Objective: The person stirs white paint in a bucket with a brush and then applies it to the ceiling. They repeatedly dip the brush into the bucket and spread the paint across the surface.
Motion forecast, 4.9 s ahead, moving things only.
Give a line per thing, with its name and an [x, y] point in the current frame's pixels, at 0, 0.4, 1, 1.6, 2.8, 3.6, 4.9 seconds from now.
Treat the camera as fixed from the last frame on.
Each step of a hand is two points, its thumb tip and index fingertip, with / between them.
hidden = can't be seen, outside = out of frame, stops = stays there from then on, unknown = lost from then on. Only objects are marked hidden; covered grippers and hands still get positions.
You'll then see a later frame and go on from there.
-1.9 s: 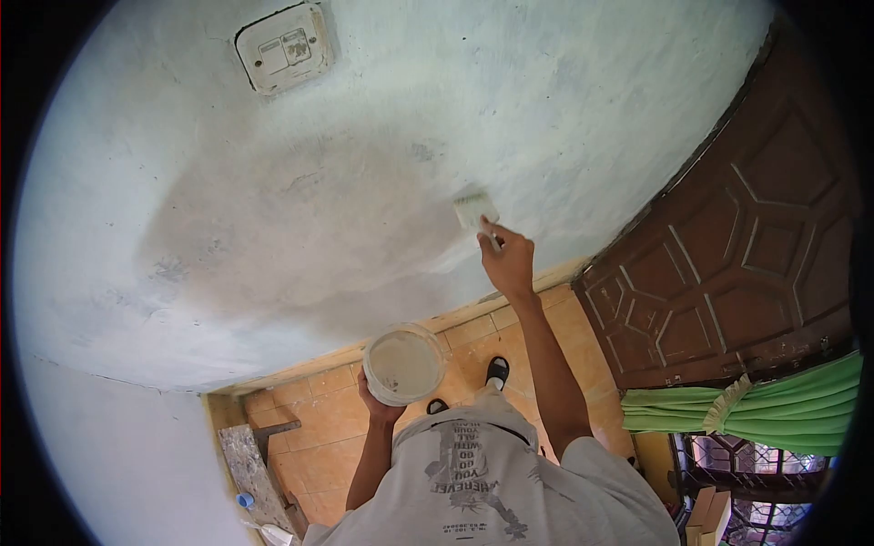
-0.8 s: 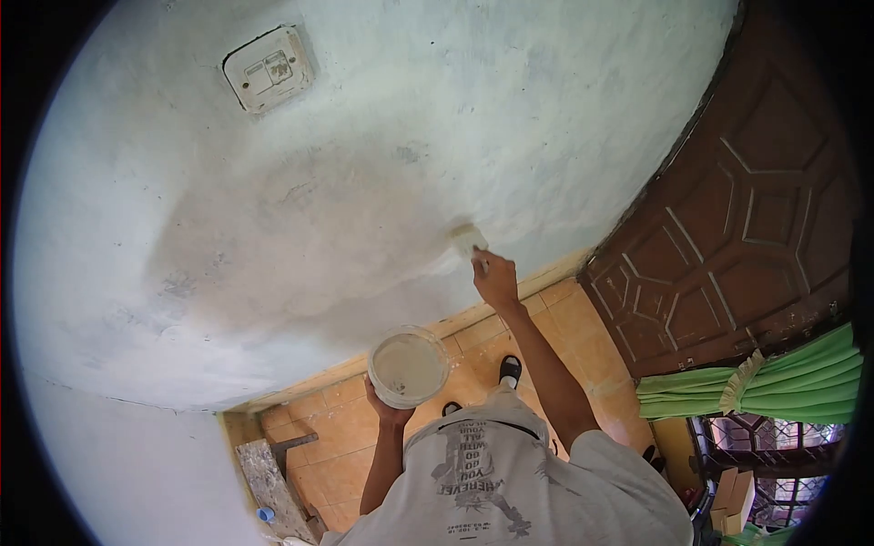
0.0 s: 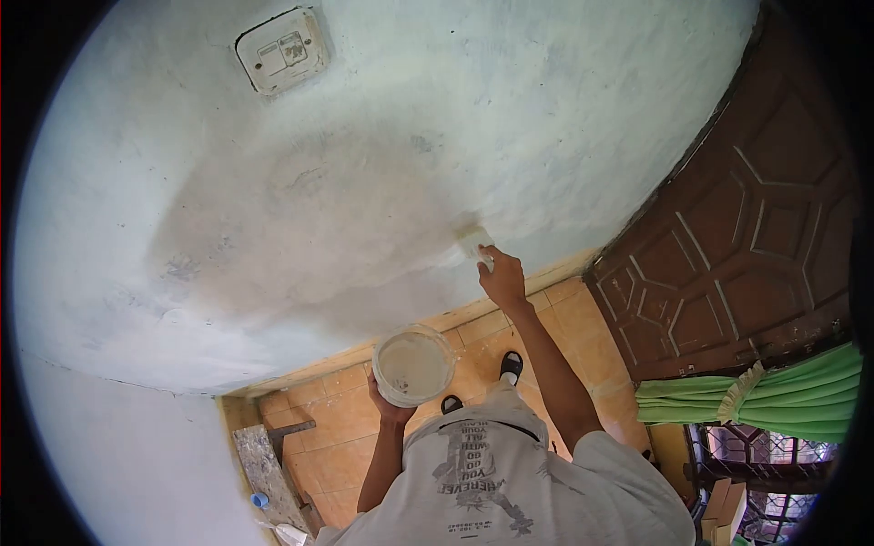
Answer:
white paint brush: [477, 246] [475, 215] [482, 183] [478, 216] [481, 169] [475, 202] [473, 200]
right hand: [481, 260]/[483, 245] [476, 230]/[479, 213] [488, 212]/[492, 191] [484, 236]/[485, 218] [487, 200]/[493, 185] [492, 214]/[487, 205] [480, 224]/[483, 215]

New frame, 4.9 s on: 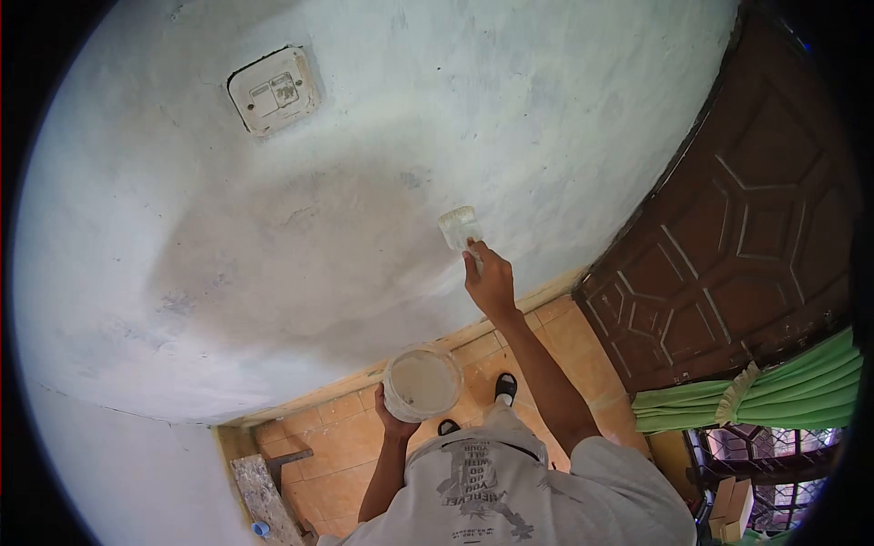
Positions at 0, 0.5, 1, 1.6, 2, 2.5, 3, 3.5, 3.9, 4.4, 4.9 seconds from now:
white paint brush: [462, 232] [458, 217] [465, 282] [463, 222] [473, 255] [466, 213] [476, 215] [469, 233] [474, 211] [471, 208] [468, 261]
small white paint bucket: [422, 384] [410, 397] [420, 403] [418, 410] [426, 402] [425, 390] [442, 387] [415, 396] [425, 390] [423, 391] hidden
left hand: [378, 385]/[404, 369] [370, 404]/[391, 384] [377, 408]/[399, 389] [376, 418]/[399, 399] [381, 409]/[405, 391] [382, 393]/[406, 376] [396, 389]/[420, 372] [378, 405]/[400, 385] [383, 395]/[406, 376] [382, 397]/[405, 378] unknown
right hand: [469, 255]/[472, 246] [466, 240]/[471, 233] [468, 289]/[472, 281] [471, 239]/[475, 234] [480, 269]/[485, 264] [470, 236]/[473, 228] [485, 236]/[488, 230] [476, 252]/[480, 244] [485, 231]/[486, 221] [481, 231]/[483, 218] [470, 279]/[474, 269]

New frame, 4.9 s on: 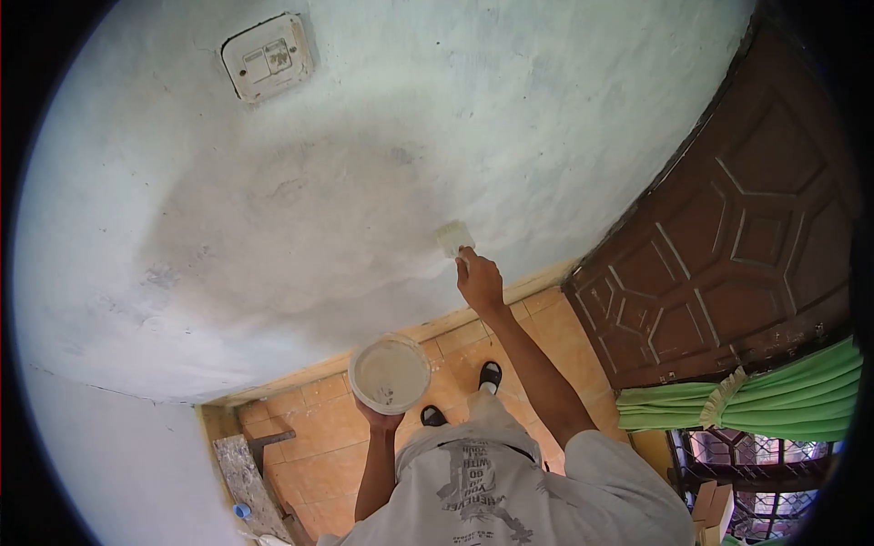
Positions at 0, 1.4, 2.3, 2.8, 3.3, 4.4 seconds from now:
white paint brush: [457, 243] [456, 267] [454, 265] [457, 270] [458, 267] [460, 250]
small white paint bucket: hidden [417, 358] [415, 358] [423, 360] [429, 374] [420, 353]
right hand: [459, 261]/[463, 252] [455, 278]/[452, 289] [453, 272]/[453, 286] [458, 283]/[462, 294] [459, 277]/[464, 289] [464, 263]/[462, 282]

